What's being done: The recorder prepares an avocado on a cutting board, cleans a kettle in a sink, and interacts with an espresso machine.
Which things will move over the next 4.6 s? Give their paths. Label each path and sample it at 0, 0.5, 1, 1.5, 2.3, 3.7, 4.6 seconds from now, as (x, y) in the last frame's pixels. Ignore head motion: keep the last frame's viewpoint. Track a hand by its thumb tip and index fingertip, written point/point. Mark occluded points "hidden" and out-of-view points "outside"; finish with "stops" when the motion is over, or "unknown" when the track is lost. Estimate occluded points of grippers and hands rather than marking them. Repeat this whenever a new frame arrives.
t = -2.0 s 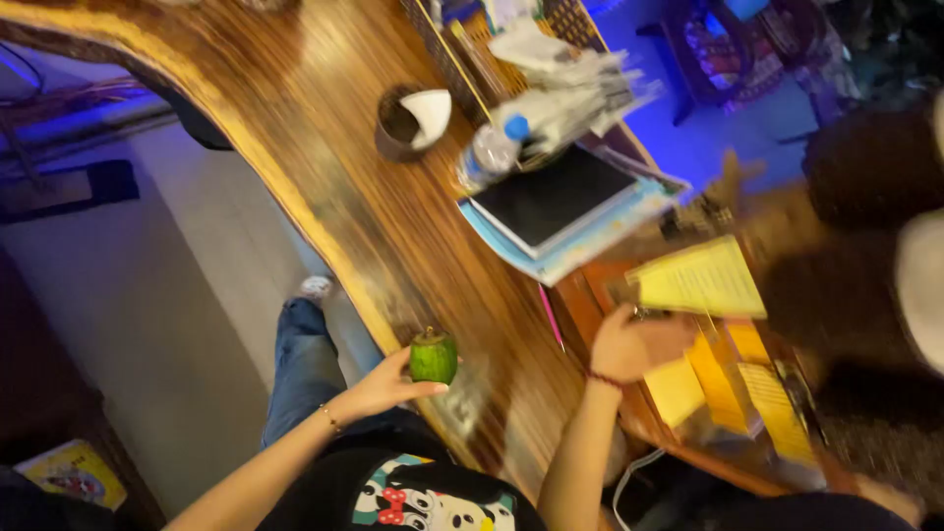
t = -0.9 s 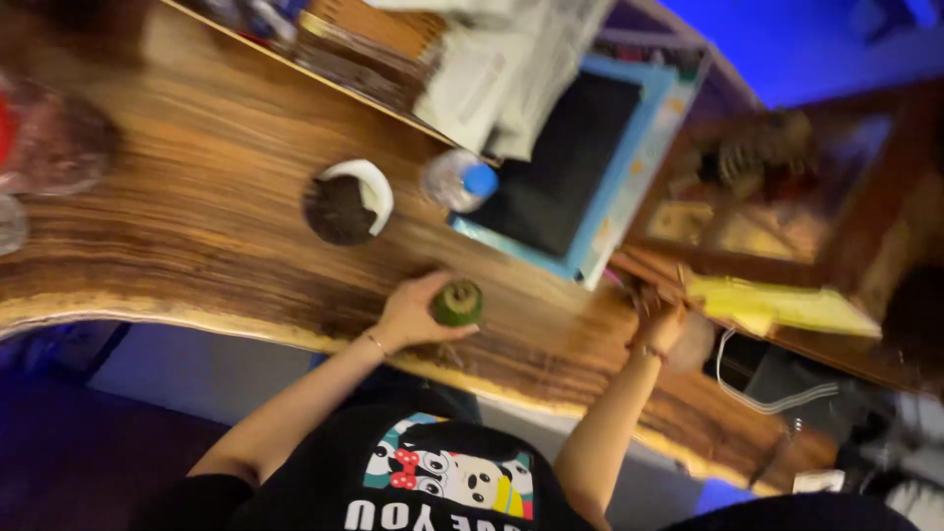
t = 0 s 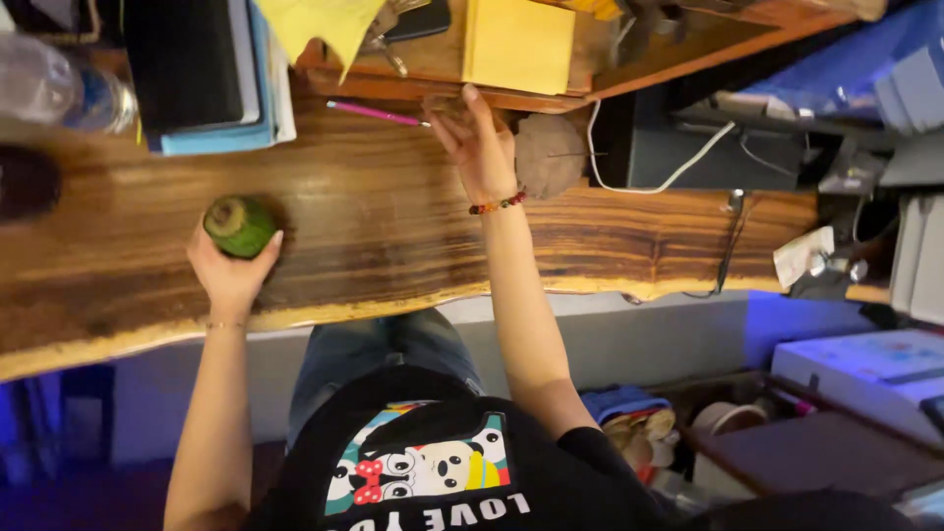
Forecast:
small wooden drawer: (450, 100) (406, 84) (400, 108) (443, 134) (450, 133) (449, 126) (455, 96)
small clear plastic bag: hidden hidden (439, 127) (439, 127) (477, 108) (472, 112) hidden
right hand: (469, 97)/(462, 84) (443, 79)/(428, 68) (435, 159)/(435, 141) (452, 186)/(451, 168) (496, 123)/(513, 118) (453, 163)/(457, 160) (256, 140)/(277, 100)

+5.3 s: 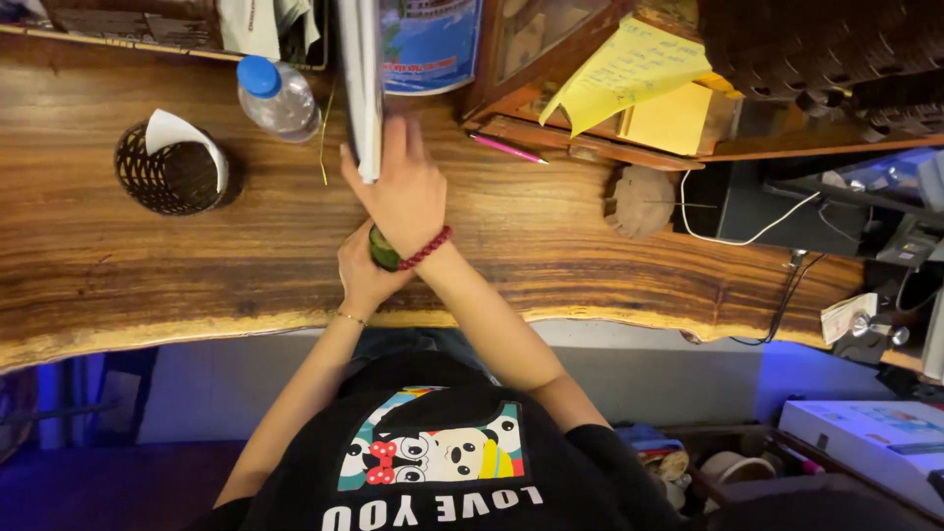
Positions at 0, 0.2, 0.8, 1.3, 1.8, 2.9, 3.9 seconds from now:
green avocado: (383, 249) (391, 242) (392, 241) (394, 240) (387, 238) (377, 237) (789, 393)
stack of black and blue notebooks and folders: (363, 86) (380, 85) (406, 84) (406, 77) (421, 82) (419, 68) hidden
left hand: (422, 254)/(393, 218) (419, 255)/(390, 226) (418, 251)/(390, 227) (421, 250)/(390, 226) (414, 251)/(384, 222) (409, 249)/(379, 211) (783, 416)/(800, 393)
right hand: (350, 146)/(393, 117) (361, 145)/(416, 111) (407, 130)/(416, 117) (407, 143)/(458, 100) (423, 154)/(454, 131) (423, 138)/(490, 127) (860, 466)/(869, 461)

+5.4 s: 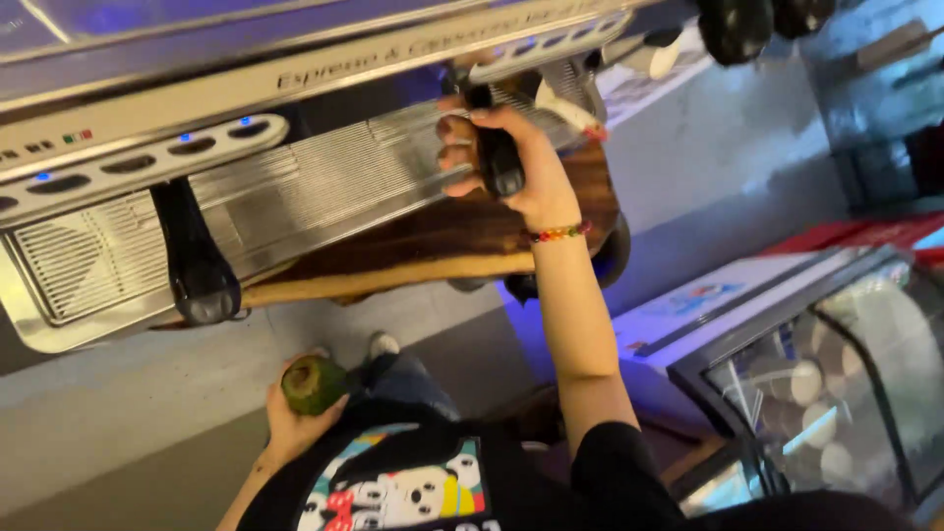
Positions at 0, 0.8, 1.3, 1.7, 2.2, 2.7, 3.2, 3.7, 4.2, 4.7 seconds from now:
green avocado: (313, 385) (317, 385) (321, 377) (310, 384) (312, 383) (321, 369) (327, 369) stops
right hand: (483, 115)/(448, 115) (527, 79)/(496, 35) (513, 174)/(497, 140) (538, 36)/(525, 23) (543, 157)/(571, 87) (493, 126)/(562, 70) (474, 133)/(562, 74) (478, 139)/(559, 79) stops

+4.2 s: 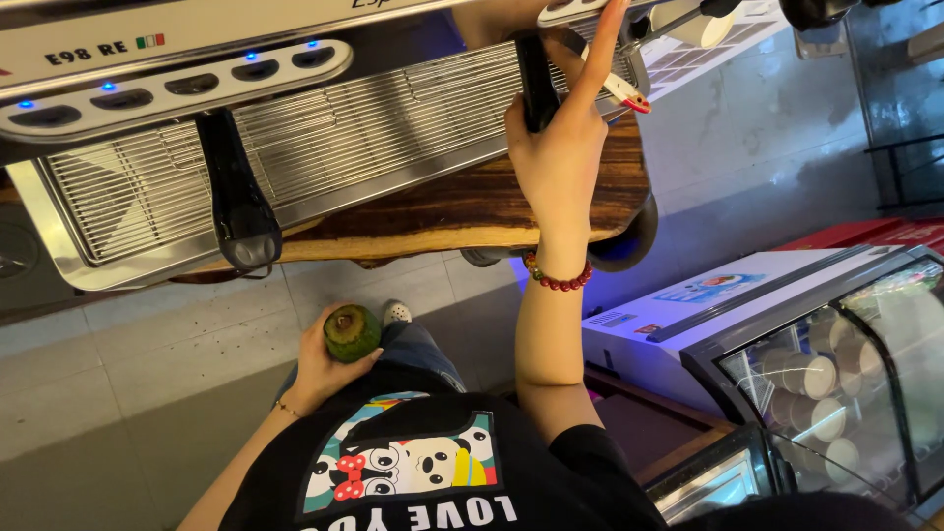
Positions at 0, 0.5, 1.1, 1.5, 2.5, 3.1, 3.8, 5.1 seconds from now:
right hand: (525, 98)/(620, 28) (526, 98)/(620, 28) (559, 101)/(646, 58) (467, 82)/(500, 48) (455, 72)/(476, 32) (500, 109)/(509, 89) (474, 162)/(474, 147) (501, 213)/(514, 235)

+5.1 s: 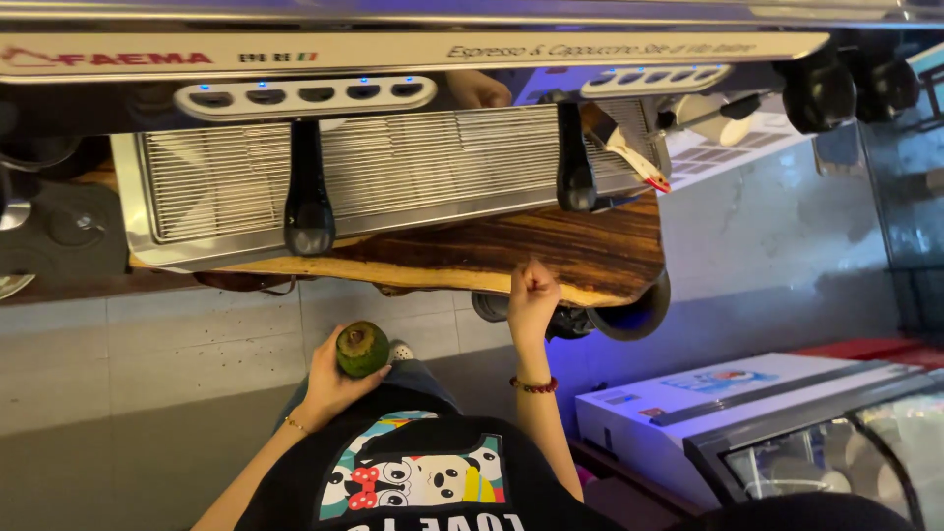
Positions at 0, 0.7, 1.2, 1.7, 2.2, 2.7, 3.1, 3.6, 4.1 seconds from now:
green avocado: (361, 350) (354, 348) (351, 349) (352, 353) (350, 353) (353, 351) (347, 345) (156, 384) outside
left hand: (386, 368)/(368, 331) (379, 366)/(360, 333) (376, 366)/(356, 330) (376, 369)/(357, 333) (375, 370)/(355, 335) (379, 368)/(359, 334) (373, 356)/(346, 319) (209, 378)/(107, 368) outside
right hand: (520, 265)/(529, 287) (484, 249)/(487, 225) (597, 157)/(572, 136) (567, 117)/(562, 136) (550, 164)/(556, 129) (547, 172)/(582, 137) (600, 224)/(587, 217) (281, 348)/(272, 353) outside

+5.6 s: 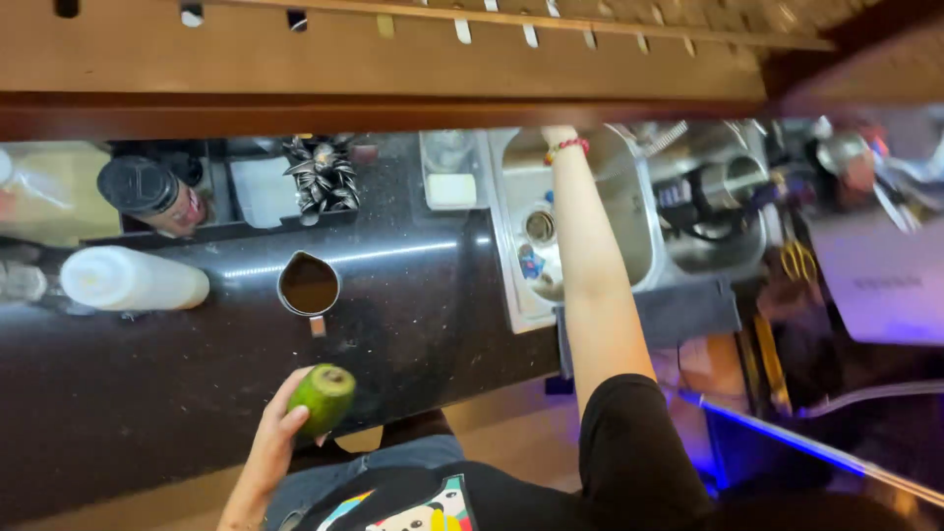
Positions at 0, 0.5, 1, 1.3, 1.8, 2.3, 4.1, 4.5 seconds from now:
green avocado: (320, 400) (432, 381) (391, 420) (259, 474) (226, 447) (229, 416) (222, 426) (220, 425)
white cutting board: hidden hidden (596, 292) (398, 423) (263, 411) (245, 416) stops
left hand: (310, 408)/(332, 374) (422, 387)/(424, 360) (386, 432)/(390, 401) (261, 497)/(265, 450) (237, 477)/(223, 426) (246, 436)/(213, 400) (228, 428)/(188, 413) (227, 426)/(192, 409)
right hand: (529, 71)/(539, 59) (600, 94)/(610, 79) (656, 326)/(658, 319) (461, 449)/(458, 430) (330, 460)/(325, 460) (361, 241)/(366, 241) unknown

